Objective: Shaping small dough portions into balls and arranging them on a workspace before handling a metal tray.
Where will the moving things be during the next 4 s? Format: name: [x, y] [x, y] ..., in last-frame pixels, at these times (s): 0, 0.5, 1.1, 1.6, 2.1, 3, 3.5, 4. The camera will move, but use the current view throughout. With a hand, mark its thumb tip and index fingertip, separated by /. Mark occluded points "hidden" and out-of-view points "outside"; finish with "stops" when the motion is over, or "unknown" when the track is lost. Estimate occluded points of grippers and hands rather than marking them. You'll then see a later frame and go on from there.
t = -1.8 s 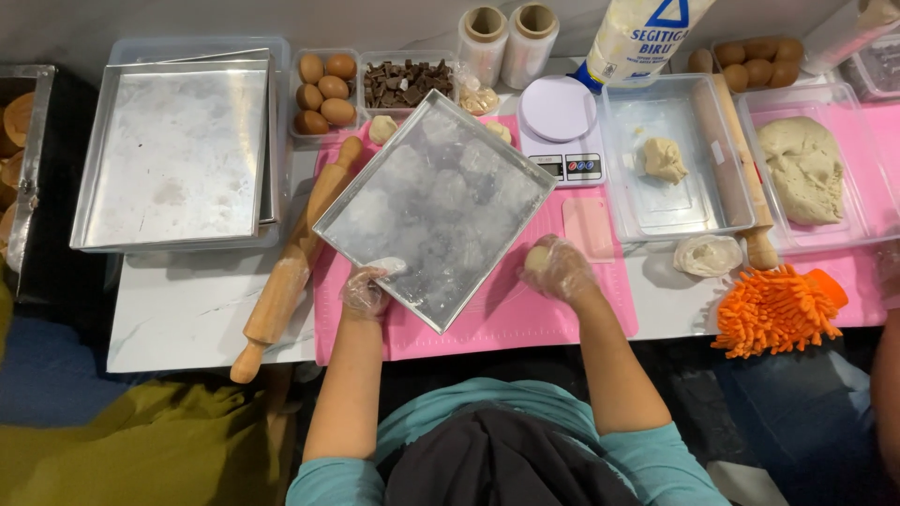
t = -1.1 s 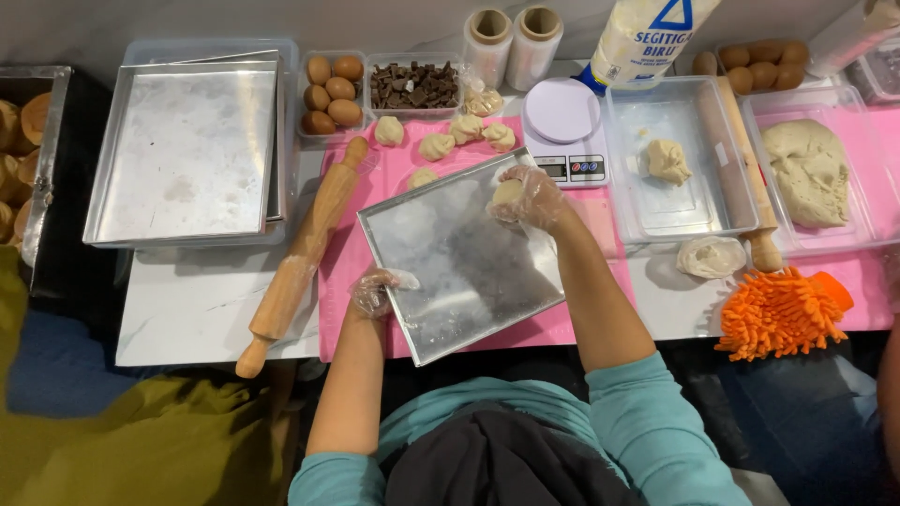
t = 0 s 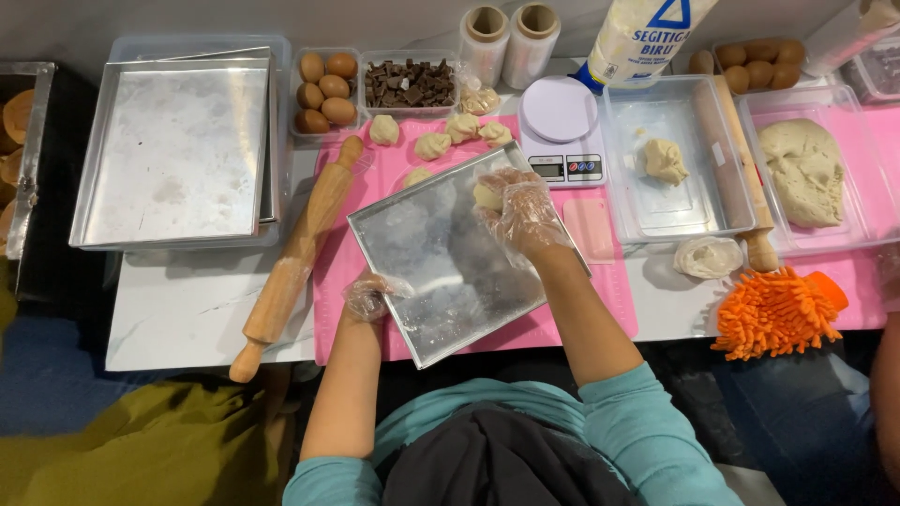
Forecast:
rectangular metal baking tray: [461, 252] [465, 236] [307, 137] [190, 158] [198, 158] stops
small pale dough ball: [488, 195] [481, 177] [298, 43] [202, 88] [209, 93] stops
left hand: [389, 279]/[403, 276] [380, 276]/[388, 268] [200, 199]/[183, 208] [89, 198]/[79, 197] [66, 219]/[77, 187] [414, 231]/[416, 216] [415, 220]/[385, 190] [432, 179]/[423, 159]
right hand: [481, 217]/[483, 180] [621, 195]/[629, 189] [572, 219]/[574, 214] [571, 221]/[567, 218] [569, 221]/[565, 217] stops

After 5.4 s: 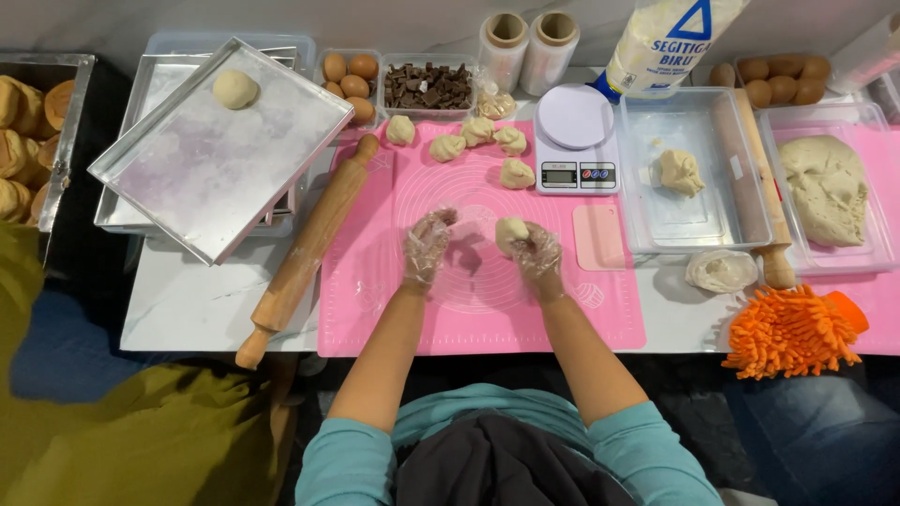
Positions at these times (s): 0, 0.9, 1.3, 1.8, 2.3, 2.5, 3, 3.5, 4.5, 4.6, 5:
small pale dough ball: [510, 233] [488, 259] [485, 250] [489, 253] [538, 256] [522, 250] [497, 280] [508, 268] [524, 271] [520, 268] [534, 287]
left hand: [452, 228]/[448, 209] [484, 255]/[481, 248] [482, 248]/[477, 245] [480, 261]/[476, 226] [431, 227]/[423, 206] [439, 238]/[434, 214] [438, 230]/[431, 209] [438, 221]/[431, 206] stops
right hand: [513, 241]/[518, 225] [488, 251]/[488, 245] [485, 266]/[492, 246] [483, 273]/[494, 238] [523, 254]/[536, 246] [518, 237]/[524, 234] [454, 280]/[463, 241] [477, 256]/[472, 228] [499, 277]/[496, 254] [494, 259]/[498, 240] [496, 286]/[494, 255]

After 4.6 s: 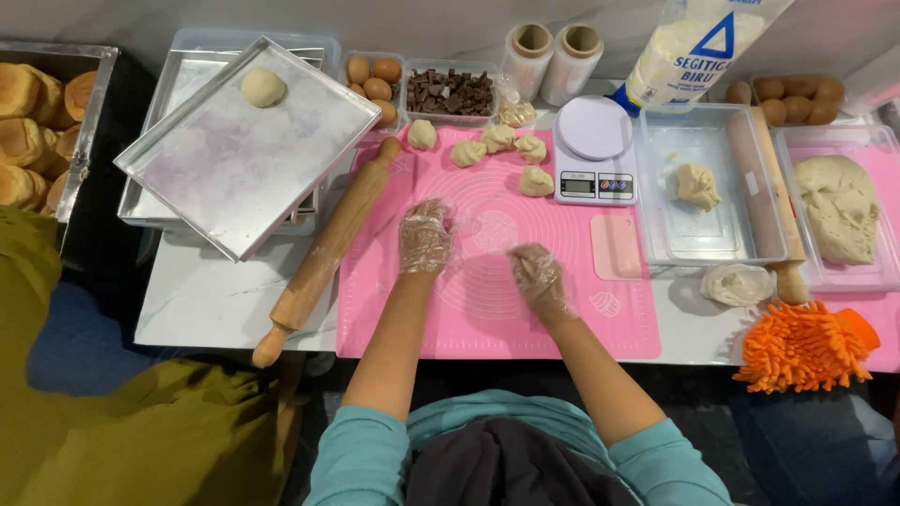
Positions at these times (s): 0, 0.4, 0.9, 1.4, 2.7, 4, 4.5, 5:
small pale dough ball: [536, 275] [549, 295] [539, 306] [550, 296] [519, 286] [545, 273] [558, 271] [563, 275]
right hand: [509, 266]/[513, 247] [510, 293]/[508, 262] [490, 303]/[501, 258] [502, 286]/[523, 242] [469, 294]/[485, 246] [507, 279]/[541, 238] [510, 265]/[544, 227] [515, 269]/[548, 231]

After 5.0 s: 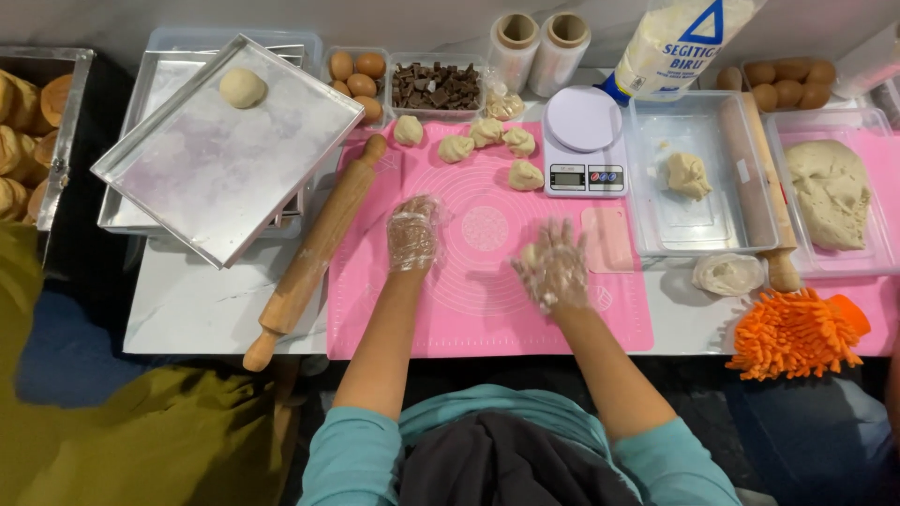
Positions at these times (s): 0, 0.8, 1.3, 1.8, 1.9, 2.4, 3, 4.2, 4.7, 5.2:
small pale dough ball: [554, 271] [508, 269] [499, 254] [509, 254] [502, 285] [493, 292] [498, 311] [545, 261] [548, 290] [514, 258]
left hand: [435, 213]/[433, 209] [435, 213]/[432, 207] [431, 219]/[432, 211] [439, 244]/[433, 213] [433, 218]/[432, 212] [428, 238]/[423, 207] stops
right hand: [506, 267]/[538, 228] [459, 281]/[465, 227] [451, 254]/[471, 203] [458, 257]/[479, 206] [450, 298]/[465, 237] [446, 309]/[450, 251] [449, 324]/[450, 266] [492, 260]/[515, 215] [498, 290]/[514, 243] [533, 210]/[541, 180]

